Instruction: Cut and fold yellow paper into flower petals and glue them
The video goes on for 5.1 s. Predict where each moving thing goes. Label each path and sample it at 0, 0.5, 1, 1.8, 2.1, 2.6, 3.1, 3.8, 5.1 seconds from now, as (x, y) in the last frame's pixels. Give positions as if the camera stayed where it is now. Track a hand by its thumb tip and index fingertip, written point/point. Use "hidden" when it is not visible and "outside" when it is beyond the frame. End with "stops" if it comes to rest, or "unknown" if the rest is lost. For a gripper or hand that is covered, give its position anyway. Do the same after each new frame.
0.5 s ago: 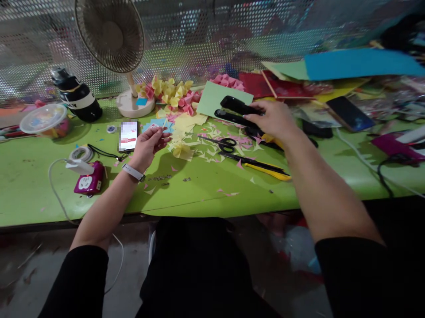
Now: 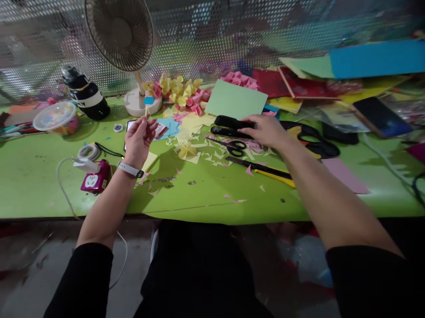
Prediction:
thin wooden stick: (146, 115) hidden hidden (180, 151) (177, 150) (182, 149) (183, 158) (178, 153) hidden
thin yellow paper strip: hidden hidden (189, 134) (184, 142) (185, 142) (186, 141) (191, 144) (184, 147) (187, 145)
left hand: (147, 118)/(148, 118) (158, 127)/(161, 128) (165, 133)/(168, 135) (182, 144)/(184, 143) (180, 143)/(183, 142) (183, 143)/(184, 145) (187, 146)/(189, 147) (182, 140)/(183, 146) (184, 148)/(183, 148)
right hand: (239, 130)/(237, 125) (188, 144)/(192, 144) (186, 133)/(186, 133) (184, 145)/(192, 139) (185, 147)/(193, 142) (186, 142)/(187, 141) (188, 139)/(193, 142) (181, 153)/(188, 154) (183, 154)/(185, 153)

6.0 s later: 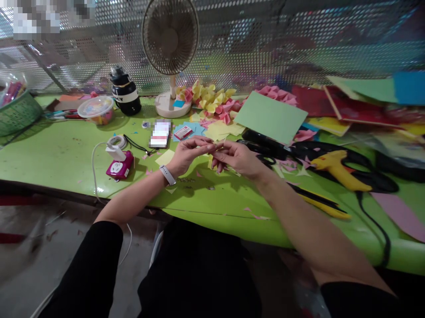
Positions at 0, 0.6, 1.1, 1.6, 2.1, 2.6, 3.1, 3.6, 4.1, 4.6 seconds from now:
left hand: (213, 147)/(208, 149) (213, 147)/(208, 149) (213, 148)/(212, 146) (211, 146)/(211, 144) (212, 146)/(211, 144) (212, 148)/(209, 147) (209, 142)/(207, 140) (204, 136)/(204, 138) (209, 141)/(210, 140) (216, 147)/(215, 150)
right hand: (211, 153)/(210, 153) (211, 153)/(210, 154) (212, 153)/(212, 157) (211, 150)/(212, 154) (210, 151)/(209, 154) (210, 154)/(209, 153) (209, 153)/(209, 153) (225, 140)/(221, 139) (210, 153)/(212, 154) (221, 140)/(223, 140)

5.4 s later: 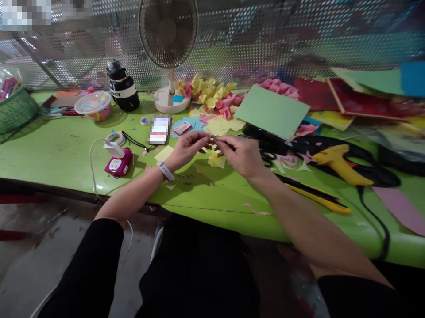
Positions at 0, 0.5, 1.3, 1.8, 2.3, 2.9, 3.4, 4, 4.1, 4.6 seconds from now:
left hand: (212, 138)/(213, 139) (212, 142)/(214, 140) (212, 144)/(214, 141) (212, 144)/(214, 141) (213, 142)/(207, 146) (213, 140)/(206, 144) (214, 143)/(209, 145) (213, 143)/(213, 142) stops
right hand: (213, 143)/(211, 144) (215, 144)/(209, 146) (214, 146)/(208, 145) (214, 148)/(207, 148) (209, 148)/(208, 150) (208, 150)/(208, 150) (208, 151)/(208, 153) (210, 148)/(210, 150) stops

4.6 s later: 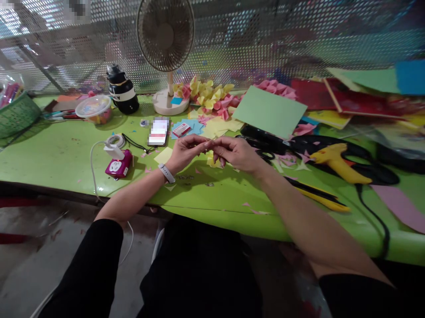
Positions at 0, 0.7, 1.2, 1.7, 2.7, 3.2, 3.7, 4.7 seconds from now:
left hand: (211, 145)/(210, 144) (211, 146)/(209, 144) (211, 147)/(206, 146) (209, 141)/(198, 142) (208, 149)/(201, 148) (207, 147)/(200, 147) (207, 149)/(203, 148) (206, 150)/(206, 146)
right hand: (208, 149)/(206, 151) (211, 147)/(211, 151) (209, 148)/(210, 150) (209, 148)/(208, 150) (225, 147)/(223, 150) (223, 145)/(222, 146) (212, 151)/(204, 140) (211, 148)/(207, 149)

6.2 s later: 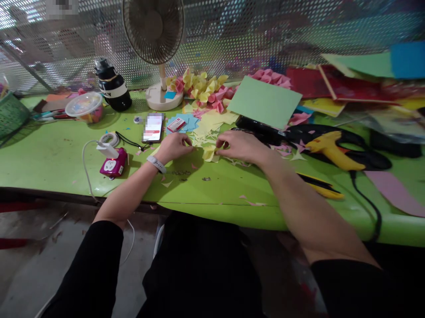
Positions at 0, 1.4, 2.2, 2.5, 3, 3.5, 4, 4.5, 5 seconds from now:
yellow hot glue gun: (331, 148) (331, 148) (331, 148) (332, 147) (329, 139) (374, 121) (247, 155) (241, 151) (240, 150)
folded yellow paper flower: (210, 153) (212, 132) (207, 135) (202, 135) (202, 134) (204, 133) (207, 136) stops
left hand: (194, 148)/(189, 147) (208, 147)/(203, 138) (203, 143)/(200, 144) (202, 141)/(199, 142) (202, 142)/(198, 143) (205, 142)/(201, 141) (208, 143)/(202, 144) (211, 148)/(204, 150) (212, 149)/(203, 150)
right hand: (215, 154)/(218, 151) (215, 129)/(219, 131) (214, 134)/(216, 122) (325, 131)/(331, 123) (313, 149)/(343, 139) (352, 132)/(359, 125) (230, 165)/(236, 160) (226, 162)/(229, 156) (227, 160)/(231, 158)

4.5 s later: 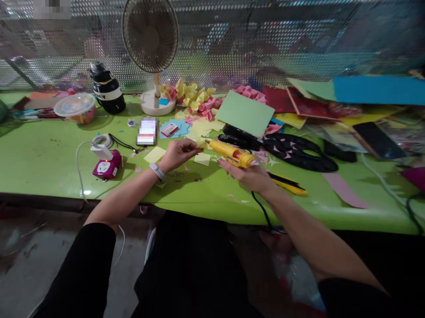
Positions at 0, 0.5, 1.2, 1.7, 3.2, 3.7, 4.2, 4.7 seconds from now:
yellow hot glue gun: (230, 154) (229, 153) (230, 153) (229, 154) (308, 147) (304, 160) (300, 161) (300, 161)
folded yellow paper flower: (201, 143) (201, 143) (202, 144) (202, 144) (195, 135) (189, 126) (185, 123) (186, 129)
left hand: (204, 152)/(197, 153) (204, 152)/(196, 154) (205, 153)/(195, 154) (205, 153)/(195, 154) (195, 138)/(191, 143) (188, 125)/(182, 132) (183, 125)/(181, 131) (185, 130)/(183, 135)
right hand: (217, 164)/(219, 159) (218, 162)/(221, 161) (217, 164)/(224, 164) (217, 164)/(225, 165) (294, 159)/(314, 152) (299, 160)/(306, 153) (192, 155)/(192, 154) (195, 148)/(195, 150)

